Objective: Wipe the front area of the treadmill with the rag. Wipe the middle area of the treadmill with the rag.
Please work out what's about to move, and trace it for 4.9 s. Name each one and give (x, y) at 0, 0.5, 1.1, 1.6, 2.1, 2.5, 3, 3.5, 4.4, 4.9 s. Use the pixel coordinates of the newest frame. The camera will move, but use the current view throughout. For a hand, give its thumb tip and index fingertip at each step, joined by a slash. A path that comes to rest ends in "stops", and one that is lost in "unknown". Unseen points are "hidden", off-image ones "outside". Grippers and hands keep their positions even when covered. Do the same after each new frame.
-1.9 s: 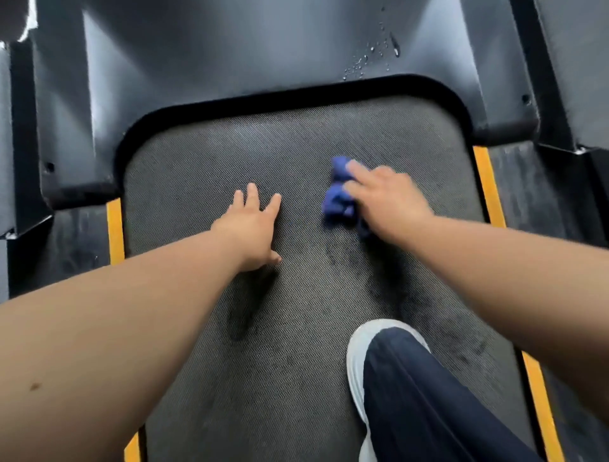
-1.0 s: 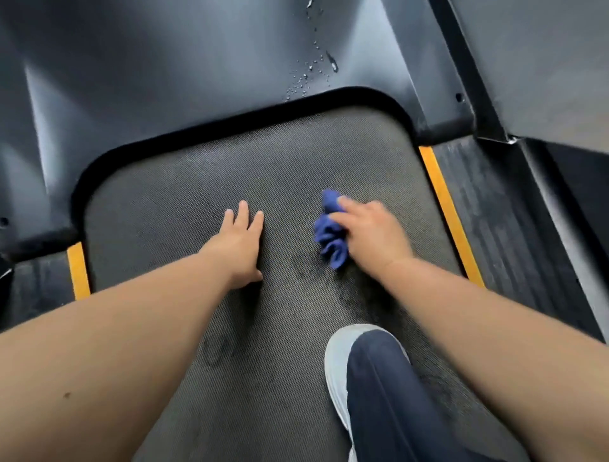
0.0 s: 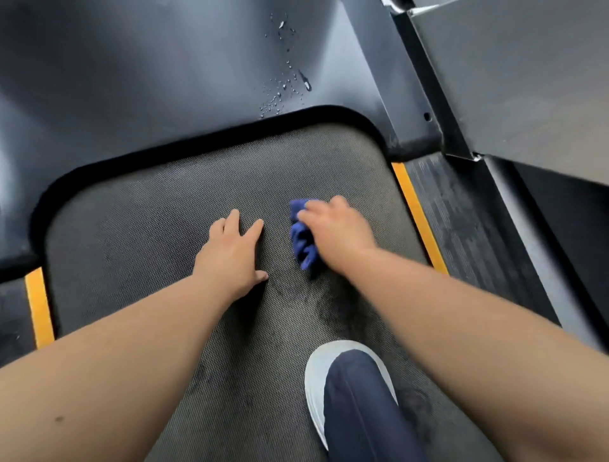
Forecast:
blue rag: (303, 234) (312, 235) (353, 188) (321, 146) (371, 219) (348, 171) (239, 161) (271, 184) (315, 227) (357, 291)
left hand: (272, 273)/(260, 214) (271, 275)/(260, 208) (276, 257)/(270, 179) (272, 256)/(252, 176) (274, 258)/(252, 177) (254, 244)/(219, 170) (235, 246)/(198, 174) (237, 213)/(211, 177) (292, 195)/(278, 194) (335, 246)/(312, 253)
right hand: (306, 224)/(304, 219) (316, 228)/(309, 217) (369, 196)/(357, 175) (334, 145)/(331, 117) (388, 218)/(385, 201) (366, 175)/(374, 162) (256, 176)/(246, 161) (277, 195)/(275, 164) (332, 203)/(328, 195) (374, 282)/(394, 268)

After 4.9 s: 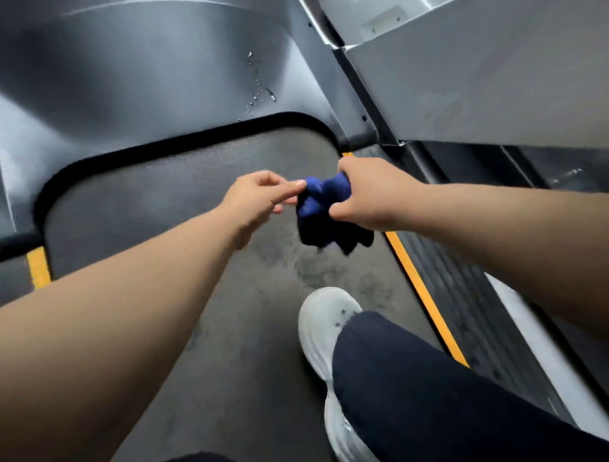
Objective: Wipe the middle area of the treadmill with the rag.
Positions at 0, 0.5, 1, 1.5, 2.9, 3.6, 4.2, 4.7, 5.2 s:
blue rag: (324, 213) (338, 210) (352, 212) (342, 236) (319, 198) (294, 270) (294, 226) (292, 205) (290, 208)
left hand: (305, 184)/(290, 190) (299, 266)/(265, 214) (299, 272)/(270, 211) (299, 273)/(270, 211) (298, 273)/(271, 211) (255, 280)/(246, 223) (252, 290)/(234, 227) (245, 289)/(222, 227) (232, 292)/(214, 232)
right hand: (334, 203)/(346, 191) (341, 240)/(340, 227) (358, 225)/(346, 216) (360, 252)/(343, 235) (325, 210)/(321, 207) (308, 280)/(296, 282) (303, 228)/(294, 224) (295, 214)/(287, 209) (296, 216)/(289, 208)

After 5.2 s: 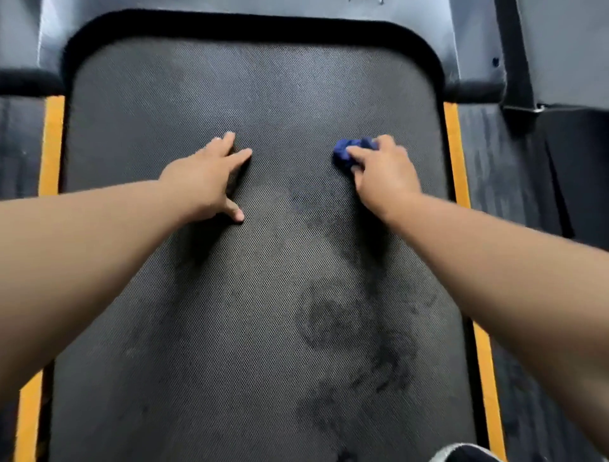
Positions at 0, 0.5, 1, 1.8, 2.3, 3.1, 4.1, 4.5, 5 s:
blue rag: (348, 151) (313, 147) (298, 148) (256, 215) (246, 170) (209, 249) (247, 203) (149, 187) (175, 168)
left hand: (245, 223)/(249, 148) (201, 257)/(167, 195) (198, 262)/(175, 185) (198, 264)/(188, 183) (197, 260)/(181, 187) (186, 257)/(173, 187) (250, 214)/(241, 193) (146, 198)/(138, 170) (168, 176)/(161, 147)
right hand: (352, 162)/(346, 151) (317, 158)/(311, 150) (306, 158)/(301, 147) (261, 226)/(259, 221) (253, 179)/(250, 169) (217, 265)/(211, 257) (298, 194)/(301, 162) (287, 201)/(290, 165) (279, 207)/(284, 171)

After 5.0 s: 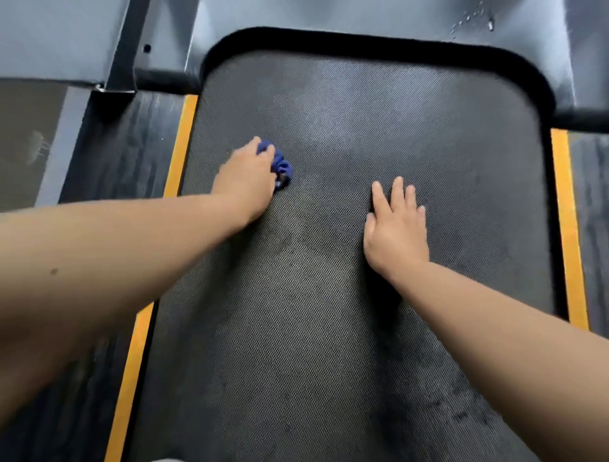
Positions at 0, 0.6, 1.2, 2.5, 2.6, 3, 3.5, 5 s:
blue rag: (278, 166) (336, 230) (285, 183) (254, 229) (238, 193) (248, 233) (221, 211) (167, 277)
left hand: (272, 172)/(268, 146) (329, 237)/(333, 225) (275, 188)/(280, 170) (257, 231)/(269, 209) (233, 196)/(244, 174) (245, 232)/(254, 216) (217, 212)/(215, 207) (162, 350)/(123, 289)
right hand: (370, 213)/(378, 180) (367, 229)/(373, 195) (358, 236)/(373, 201) (316, 224)/(317, 190) (311, 226)/(314, 191) (308, 227)/(311, 190) (307, 227)/(311, 190) (186, 288)/(170, 263)

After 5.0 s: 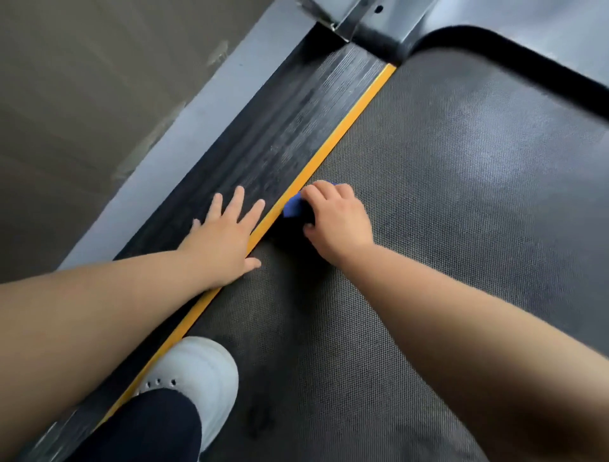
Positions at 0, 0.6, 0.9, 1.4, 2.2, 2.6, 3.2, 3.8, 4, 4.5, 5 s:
blue rag: (296, 205) (284, 229) (300, 201) (303, 191) (260, 253) (285, 216) (254, 266) (262, 269) (315, 225) (357, 227) (378, 225)
left hand: (263, 259)/(262, 195) (228, 255)/(264, 201) (218, 251)/(265, 202) (219, 253)/(261, 200) (220, 276)/(259, 213) (221, 275)/(260, 210) (222, 274)/(260, 210) (224, 273)/(260, 210) (228, 263)/(263, 211) (238, 261)/(262, 210) (254, 254)/(267, 213)
right hand: (305, 222)/(304, 195) (302, 243)/(294, 218) (299, 224)/(309, 200) (304, 205)/(320, 190) (271, 268)/(271, 250) (290, 231)/(300, 213) (263, 281)/(266, 261) (279, 278)/(277, 263) (333, 239)/(333, 228) (363, 242)/(373, 226) (381, 237)/(385, 212)

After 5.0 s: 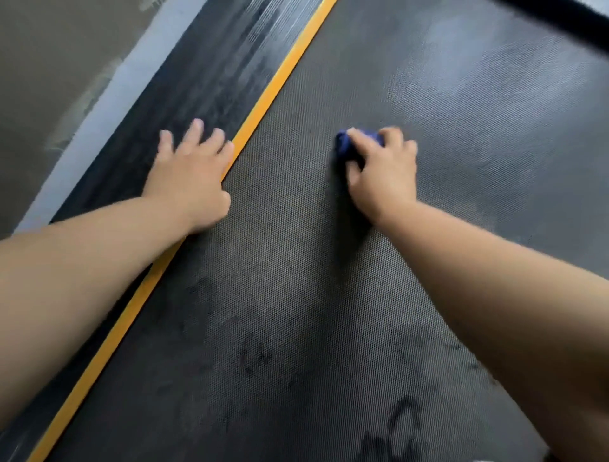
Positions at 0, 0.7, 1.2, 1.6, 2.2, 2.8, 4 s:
blue rag: (349, 145) (327, 170) (327, 193) (325, 193) (312, 191) (328, 149) (255, 149)
left hand: (222, 186)/(231, 143) (273, 199)/(283, 159) (276, 200)/(280, 160) (272, 200)/(281, 159) (273, 200)/(284, 158) (240, 191)/(228, 132) (243, 203)/(227, 128)
right hand: (354, 156)/(355, 130) (348, 165)/(347, 148) (348, 205)/(339, 192) (322, 214)/(326, 207) (318, 203)/(322, 192) (332, 154)/(338, 146) (267, 149)/(260, 138)

